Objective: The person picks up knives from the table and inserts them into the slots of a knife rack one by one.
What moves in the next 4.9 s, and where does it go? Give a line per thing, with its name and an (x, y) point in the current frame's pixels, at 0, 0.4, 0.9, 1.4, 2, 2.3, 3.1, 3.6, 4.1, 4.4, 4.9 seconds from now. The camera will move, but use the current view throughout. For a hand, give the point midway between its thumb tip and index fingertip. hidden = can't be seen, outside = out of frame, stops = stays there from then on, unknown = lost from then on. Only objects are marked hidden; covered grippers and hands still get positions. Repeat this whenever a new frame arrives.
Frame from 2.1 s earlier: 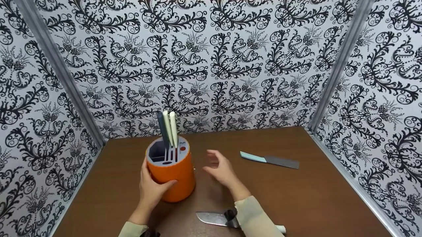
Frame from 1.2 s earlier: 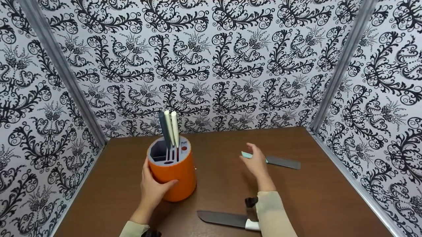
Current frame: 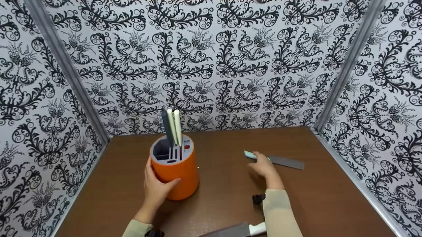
large white-handled knife: (243, 230) (243, 230) (243, 230) (241, 234) (239, 228) (245, 217) (249, 187) (237, 183) (228, 181) (227, 183) (228, 185)
right hand: (252, 159) (247, 164) (252, 206) (279, 235) (276, 225) (279, 205) (263, 162) (248, 156) (239, 159) (238, 161) (236, 160)

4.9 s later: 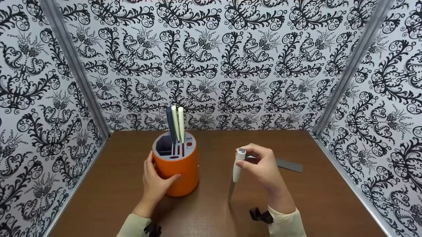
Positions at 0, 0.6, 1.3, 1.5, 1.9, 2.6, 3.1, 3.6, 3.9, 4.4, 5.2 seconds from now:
large white-handled knife: (235, 178) (236, 178) (237, 178) (238, 177) (237, 177) (234, 180) (231, 177) (229, 174) (228, 174) (225, 175) (221, 170)
left hand: (168, 163) (165, 159) (169, 152) (183, 151) (204, 152) (226, 172) (232, 176) (232, 174) (232, 174) (231, 174) (227, 169)
right hand: (238, 158) (238, 159) (240, 159) (241, 158) (240, 158) (235, 161) (233, 162) (230, 164) (228, 165) (226, 167) (229, 159)

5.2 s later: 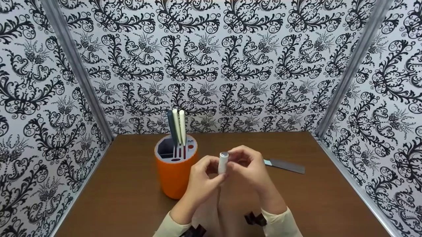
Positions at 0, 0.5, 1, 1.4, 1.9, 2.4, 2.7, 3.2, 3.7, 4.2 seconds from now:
large white-handled knife: (222, 172) (207, 169) (176, 164) (152, 164) (144, 151) (154, 146) (159, 140) (167, 144) (171, 148) (174, 148)
left hand: (228, 171) (209, 164) (170, 162) (142, 166) (135, 151) (148, 142) (156, 134) (166, 135) (170, 141) (166, 141)
right hand: (229, 161) (241, 151) (229, 162) (207, 160) (192, 165) stops

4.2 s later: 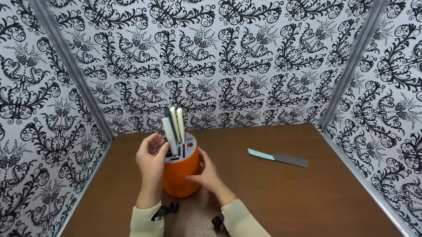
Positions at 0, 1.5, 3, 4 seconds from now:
left hand: (165, 140) (148, 144) (158, 148) (169, 166)

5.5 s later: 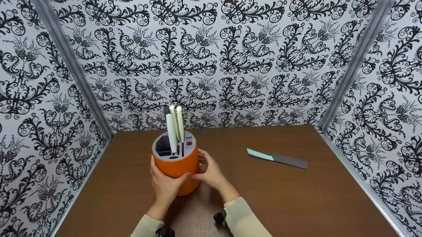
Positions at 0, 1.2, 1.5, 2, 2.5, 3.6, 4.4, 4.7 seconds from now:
light-blue-handled knife: (276, 158) (276, 158) (276, 158) (276, 158) (276, 158) (272, 164) (269, 165) (266, 163)
right hand: (194, 163) (238, 146) (248, 147) (251, 151) (252, 159) (252, 167) (246, 170) (242, 166)

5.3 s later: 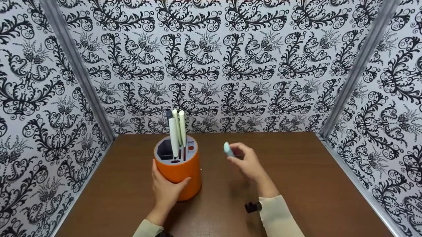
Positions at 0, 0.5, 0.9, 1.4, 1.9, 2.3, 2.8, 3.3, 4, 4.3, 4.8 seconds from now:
light-blue-handled knife: (232, 156) (237, 161) (236, 164) (236, 165) (239, 165) (240, 164) (236, 168) (229, 173) (223, 168) stops
left hand: (173, 170) (173, 169) (174, 169) (173, 170) (172, 169) (167, 172) (191, 178) (218, 164) (227, 168) stops
right hand: (229, 155) (238, 149) (239, 149) (241, 149) (243, 148) (245, 148) (241, 152) (231, 159) (223, 163) stops

